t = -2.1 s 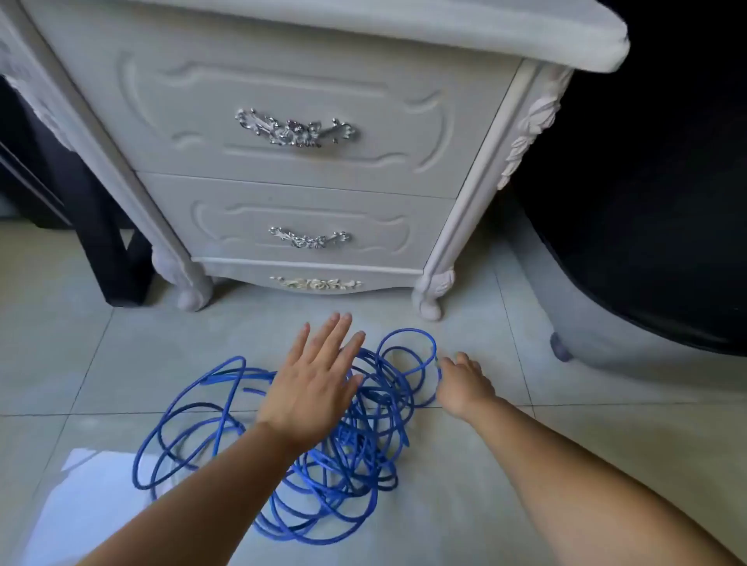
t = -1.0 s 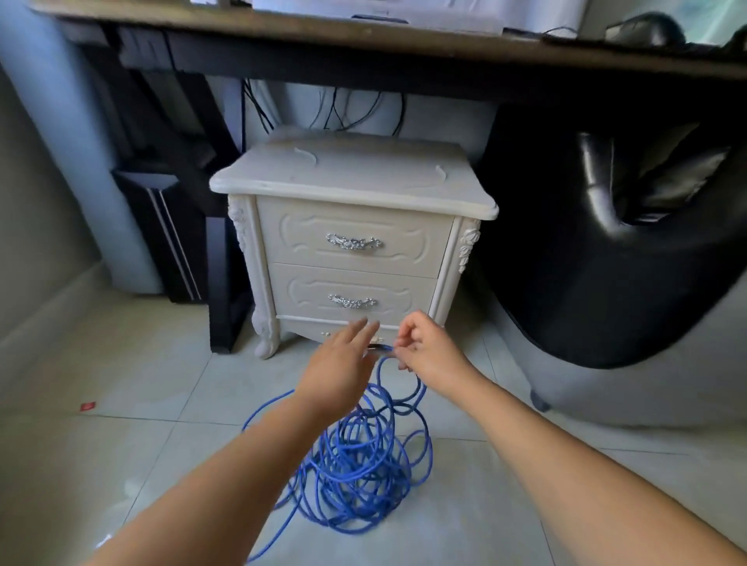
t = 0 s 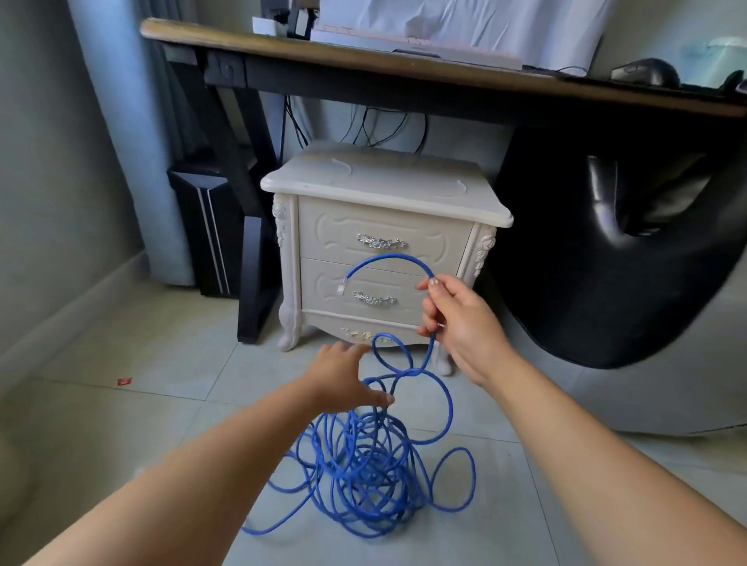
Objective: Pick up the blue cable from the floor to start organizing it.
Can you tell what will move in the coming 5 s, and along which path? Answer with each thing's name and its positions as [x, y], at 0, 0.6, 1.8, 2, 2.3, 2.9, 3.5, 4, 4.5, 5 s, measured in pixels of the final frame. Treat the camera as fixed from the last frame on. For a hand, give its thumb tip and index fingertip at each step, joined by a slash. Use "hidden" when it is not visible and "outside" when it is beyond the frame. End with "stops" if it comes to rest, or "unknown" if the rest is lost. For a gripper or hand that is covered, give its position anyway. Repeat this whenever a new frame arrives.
blue network cable: [368, 449] [379, 417] [369, 417] [373, 413] [377, 413] [383, 415] [385, 415] [376, 407] stops
left hand: [394, 393]/[368, 343] [395, 326]/[376, 345] [341, 293]/[356, 271] [336, 270]/[351, 247] [361, 272]/[375, 249] [359, 273]/[372, 273] [378, 294]/[386, 301] [351, 260]/[360, 279] [374, 258]/[394, 282] [350, 233]/[356, 257]
right hand: [431, 282]/[417, 289] [467, 261]/[451, 266] [409, 308]/[414, 314] [411, 310]/[415, 319] [424, 275]/[405, 261] [418, 268]/[414, 283] [409, 270]/[406, 290] [405, 291]/[399, 297] [408, 259]/[398, 270] [400, 289]/[402, 295]

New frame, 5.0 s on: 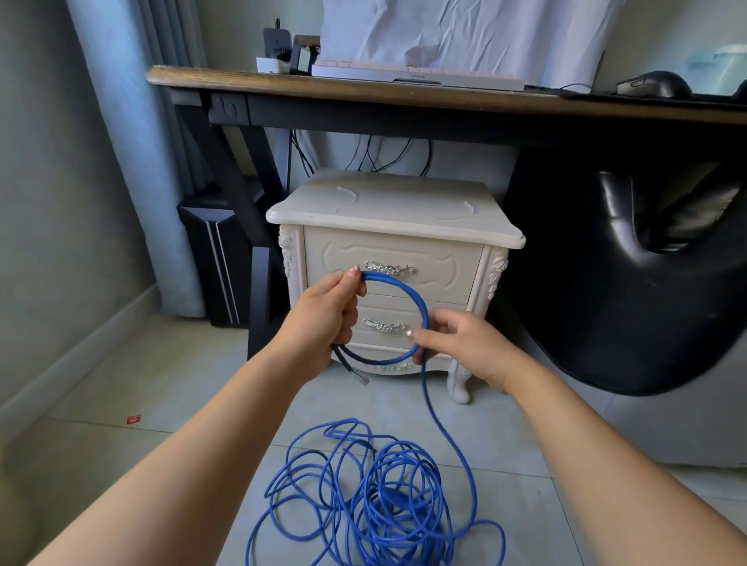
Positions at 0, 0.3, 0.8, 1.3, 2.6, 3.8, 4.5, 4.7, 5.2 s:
left hand: [354, 267]/[361, 292] [354, 275]/[366, 291] [381, 285]/[379, 319] [329, 269]/[343, 292] [398, 308]/[394, 338] [385, 294]/[388, 326] [347, 293]/[360, 309] [364, 298]/[380, 324] [367, 288]/[368, 320]
right hand: [409, 322]/[411, 329] [424, 281]/[415, 286] [399, 302]/[391, 312] [410, 335]/[395, 317] [401, 302]/[391, 292] [399, 300]/[393, 319] [424, 295]/[413, 305] [408, 310]/[400, 325] [396, 331]/[387, 333]

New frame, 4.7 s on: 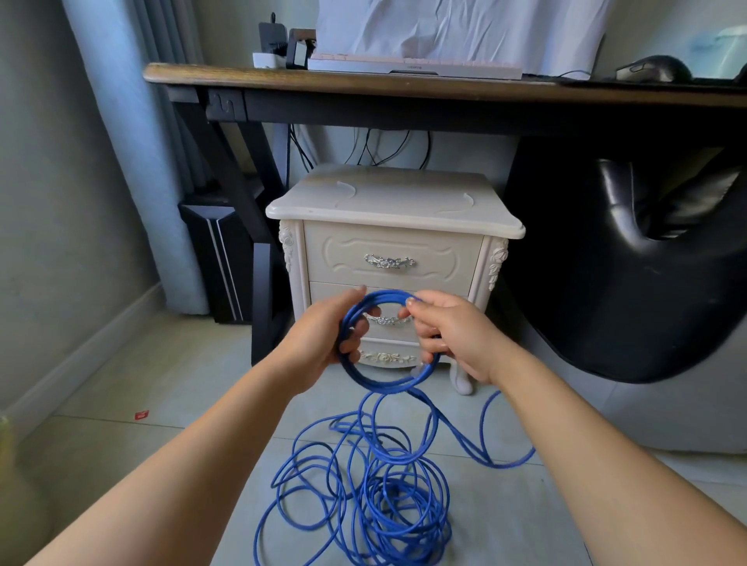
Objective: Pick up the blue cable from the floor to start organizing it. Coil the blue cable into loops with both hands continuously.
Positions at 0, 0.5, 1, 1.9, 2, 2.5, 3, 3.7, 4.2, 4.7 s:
blue network cable: [383, 455] [378, 453] [377, 451] [381, 459] [384, 458] [401, 464] [386, 444] [380, 458] [377, 451] [374, 451]
left hand: [363, 290]/[379, 315] [366, 280]/[368, 311] [338, 274]/[349, 299] [374, 282]/[363, 314] [369, 280]/[359, 310] [381, 294]/[391, 344] [380, 357]/[392, 359] [376, 337]/[389, 333] [385, 339]/[391, 341] [382, 320]/[380, 325]
right hand: [407, 300]/[399, 315] [395, 321]/[387, 324] [405, 305]/[398, 311] [400, 311]/[389, 329] [404, 326]/[397, 336] [442, 269]/[431, 282] [474, 262]/[463, 271] [418, 319]/[421, 336] [408, 307]/[410, 328] [404, 320]/[402, 334]

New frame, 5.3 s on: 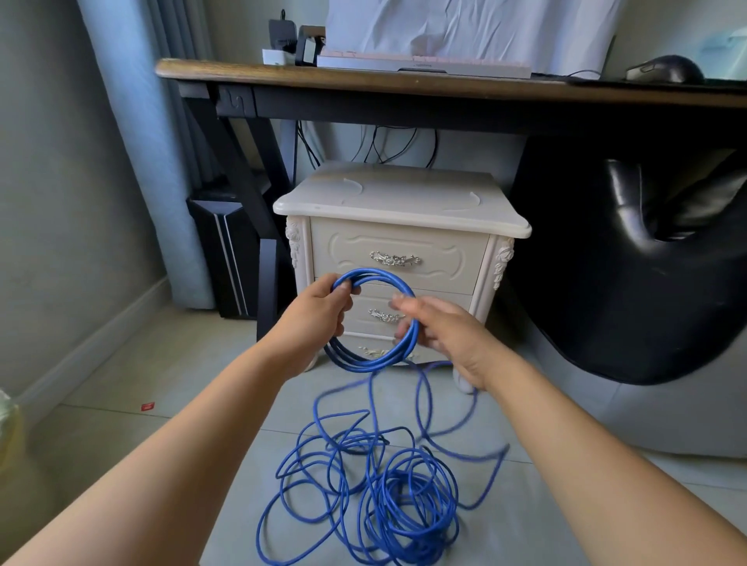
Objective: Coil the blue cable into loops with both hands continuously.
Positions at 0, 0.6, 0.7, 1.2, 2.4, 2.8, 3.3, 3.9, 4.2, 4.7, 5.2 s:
blue network cable: [378, 443] [392, 463] [392, 461] [394, 459] [386, 449] [383, 444] [375, 447] [373, 446] [375, 444] [378, 444] [383, 452]
left hand: [344, 283]/[360, 294] [378, 300]/[384, 318] [384, 293]/[383, 326] [360, 268]/[354, 303] [354, 290]/[368, 290] [366, 288]/[381, 298] [391, 308]/[406, 310] [343, 284]/[362, 273] [313, 273]/[336, 260] [352, 310]/[384, 310] [386, 297]/[389, 294]
right hand: [391, 297]/[387, 313] [393, 298]/[389, 316] [382, 304]/[384, 316] [402, 328]/[401, 331] [470, 283]/[457, 293] [435, 294]/[423, 307] [435, 297]/[421, 306] [445, 262]/[422, 258] [459, 302]/[442, 323] [373, 345]/[385, 269] [384, 316]/[393, 316]

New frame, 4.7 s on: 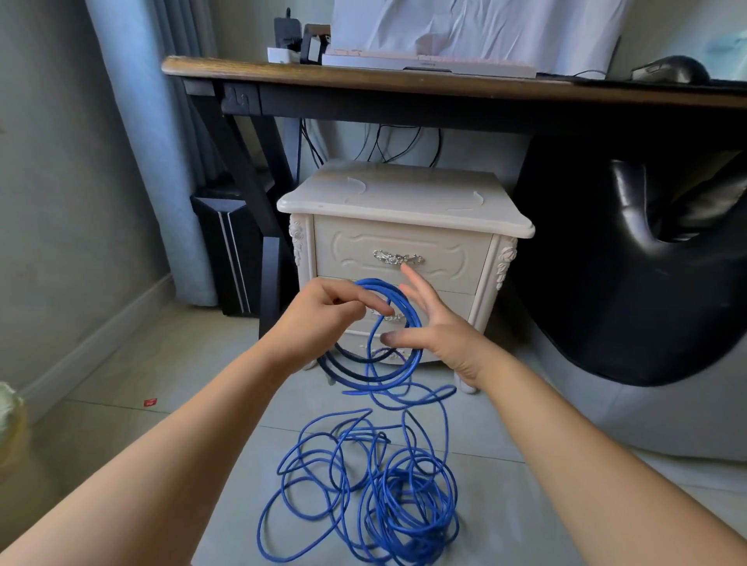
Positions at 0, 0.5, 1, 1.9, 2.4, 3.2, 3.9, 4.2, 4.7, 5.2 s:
blue network cable: [381, 441] [385, 449] [385, 446] [379, 442] [382, 440] [381, 444] [383, 443] [393, 465] [408, 459] [393, 455]
left hand: [355, 308]/[387, 308] [390, 295]/[393, 292] [375, 269]/[355, 306] [382, 276]/[373, 314] [333, 256]/[344, 288] [399, 295]/[383, 316] [361, 262]/[391, 301] [441, 384]/[455, 360] [447, 379]/[441, 381] [385, 301]/[377, 305]
right hand: [376, 343]/[389, 267] [388, 314]/[397, 314] [391, 332]/[391, 331] [396, 300]/[390, 290] [404, 294]/[391, 290] [387, 302]/[386, 264] [422, 283]/[420, 299] [470, 253]/[468, 265] [524, 247]/[507, 257] [501, 263]/[484, 277]

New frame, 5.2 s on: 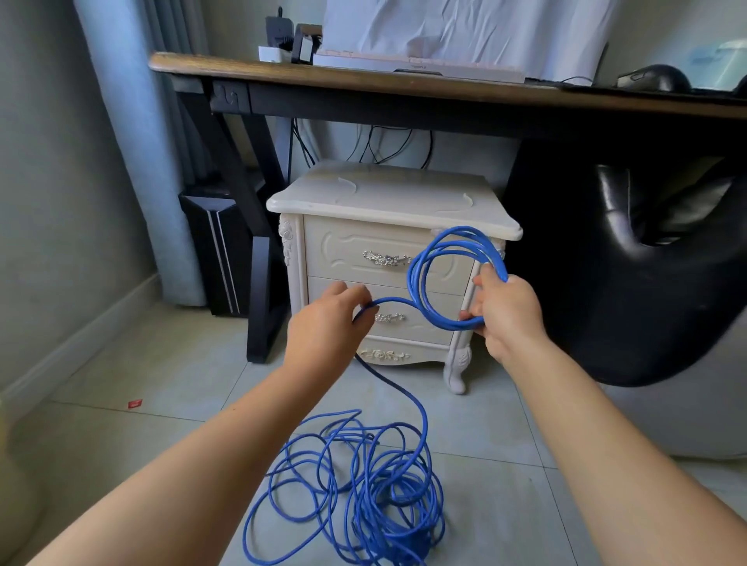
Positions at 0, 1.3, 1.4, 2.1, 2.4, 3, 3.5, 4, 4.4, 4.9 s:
blue network cable: [379, 455] [370, 457] [370, 457] [372, 457] [368, 450] stops
left hand: [373, 302]/[365, 305] [381, 349]/[393, 308] [368, 351]/[392, 311] [336, 327]/[355, 313] [341, 318]/[367, 304] [351, 305]/[357, 309] [375, 313]/[374, 327] [381, 294]/[375, 309] [345, 258]/[360, 307] [331, 269]/[336, 307]
right hand: [487, 265]/[470, 279] [409, 359]/[407, 358] [402, 361]/[391, 360] [437, 287]/[433, 310] [410, 304]/[394, 317] [384, 298]/[382, 319] [408, 315]/[396, 312] [399, 288]/[386, 302] [423, 266]/[379, 297] [395, 286]/[378, 309]

